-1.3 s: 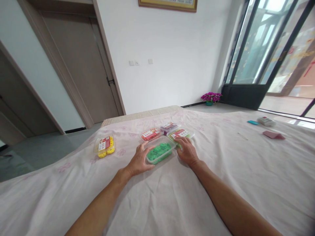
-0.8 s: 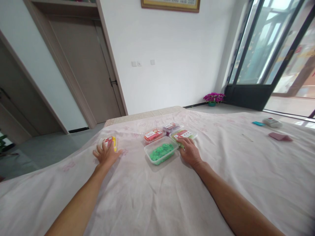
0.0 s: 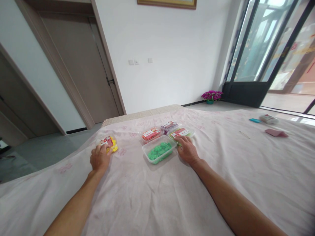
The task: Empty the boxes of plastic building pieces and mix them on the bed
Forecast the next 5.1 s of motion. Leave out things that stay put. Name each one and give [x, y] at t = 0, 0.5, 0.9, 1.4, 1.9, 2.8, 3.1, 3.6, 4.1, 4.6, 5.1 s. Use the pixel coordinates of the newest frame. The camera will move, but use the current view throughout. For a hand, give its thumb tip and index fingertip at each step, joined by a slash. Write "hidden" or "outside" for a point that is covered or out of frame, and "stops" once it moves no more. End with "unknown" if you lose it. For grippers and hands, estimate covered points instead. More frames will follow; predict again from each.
clear plastic box for green pieces: [159, 150] [159, 150] [159, 150] [159, 150] [159, 150] [159, 150] [159, 150] [159, 150] [158, 151] [156, 146] [154, 145]
clear plastic lid: [159, 147] [159, 147] [159, 147] [159, 147] [159, 147] [159, 147] [159, 147] [159, 147] [157, 147] [156, 143] [154, 142]
labeled box of yellow pieces: [108, 145] [122, 148] [133, 151] [133, 152] [133, 153] [133, 154] [132, 154] [132, 154] [131, 155] [132, 154] [132, 152]
bunch of green plastic snowflake pieces: [159, 151] [159, 151] [159, 151] [159, 151] [159, 151] [159, 151] [159, 151] [159, 151] [157, 152] [154, 149] [154, 148]
left hand: [111, 149]/[108, 147] [124, 156]/[122, 153] [135, 161]/[134, 158] [135, 163]/[134, 160] [129, 166]/[132, 156] [124, 168]/[127, 154] [124, 168]/[126, 154] [127, 168]/[126, 154] [129, 164]/[128, 155] [129, 165]/[129, 155] [129, 162]/[130, 152]
right hand: [182, 148]/[174, 140] [181, 148]/[174, 140] [181, 147]/[174, 140] [181, 147]/[174, 140] [181, 147]/[174, 139] [185, 145]/[179, 137] [185, 146]/[179, 137] [184, 145]/[178, 137] [164, 159]/[158, 151] [159, 152]/[154, 147] [160, 151]/[157, 141]

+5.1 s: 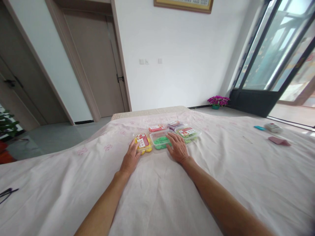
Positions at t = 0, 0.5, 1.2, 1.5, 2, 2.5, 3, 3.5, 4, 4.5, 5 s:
left hand: [140, 152]/[141, 143] [140, 152]/[140, 141] [131, 155]/[134, 151] stops
right hand: [168, 145]/[166, 136] [177, 139]/[175, 134] [174, 144]/[173, 149] [173, 148]/[171, 150] stops

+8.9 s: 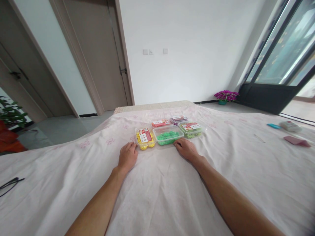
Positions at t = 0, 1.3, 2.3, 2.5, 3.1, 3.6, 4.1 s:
left hand: [134, 150]/[137, 146] [134, 151]/[136, 139] [135, 150]/[136, 141] [135, 150]/[137, 143] [136, 150]/[138, 148] stops
right hand: [177, 144]/[175, 145] [179, 139]/[177, 135] [181, 140]/[177, 138] stops

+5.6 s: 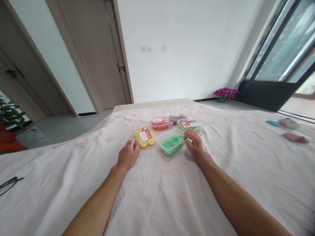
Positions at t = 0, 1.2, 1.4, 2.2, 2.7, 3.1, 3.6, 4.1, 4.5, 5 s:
clear plastic box for green pieces: [171, 142] [169, 147] [163, 152] [163, 160] [164, 165] [165, 163] stops
clear plastic lid: [171, 139] [169, 144] [163, 149] [168, 158] stops
bunch of green plastic snowflake pieces: [172, 144] [170, 148] [164, 152] [159, 160] [162, 165] [164, 163] [165, 162] stops
left hand: [137, 145]/[137, 143] [147, 150]/[150, 143] [149, 151]/[153, 146] [156, 155]/[153, 143] [158, 152]/[154, 140] [160, 152]/[155, 140] [161, 151]/[156, 140] [161, 152]/[156, 140] [161, 153]/[163, 143] [154, 149]/[163, 142]
right hand: [187, 141]/[186, 141] [180, 142]/[176, 142] [176, 144]/[172, 145] [167, 141]/[163, 135] [161, 141]/[156, 137] [161, 147]/[155, 137] [166, 146]/[157, 138] [166, 145]/[155, 140] [165, 145]/[156, 139] [165, 144]/[155, 141]

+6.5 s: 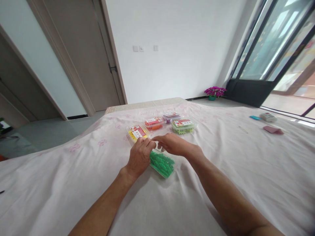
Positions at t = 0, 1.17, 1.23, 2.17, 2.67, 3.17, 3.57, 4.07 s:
clear plastic box for green pieces: [160, 164] [148, 167] [146, 166] [138, 170] [138, 171] [146, 163] [143, 155] [138, 148]
clear plastic lid: [161, 160] [151, 158] [153, 157] [158, 140] [161, 132] stops
bunch of green plastic snowflake pieces: [161, 164] [149, 164] [147, 163] [140, 168] [139, 169] [145, 161] [147, 159] [157, 169]
left hand: [151, 147]/[154, 149] [128, 159]/[135, 158] [126, 161]/[135, 158] [137, 187]/[132, 193] [117, 172]/[120, 164] [141, 159]/[132, 146] [137, 160]/[131, 143] [133, 159]/[130, 148]
right hand: [163, 146]/[152, 145] [155, 160]/[151, 148] [153, 163]/[149, 155] unknown

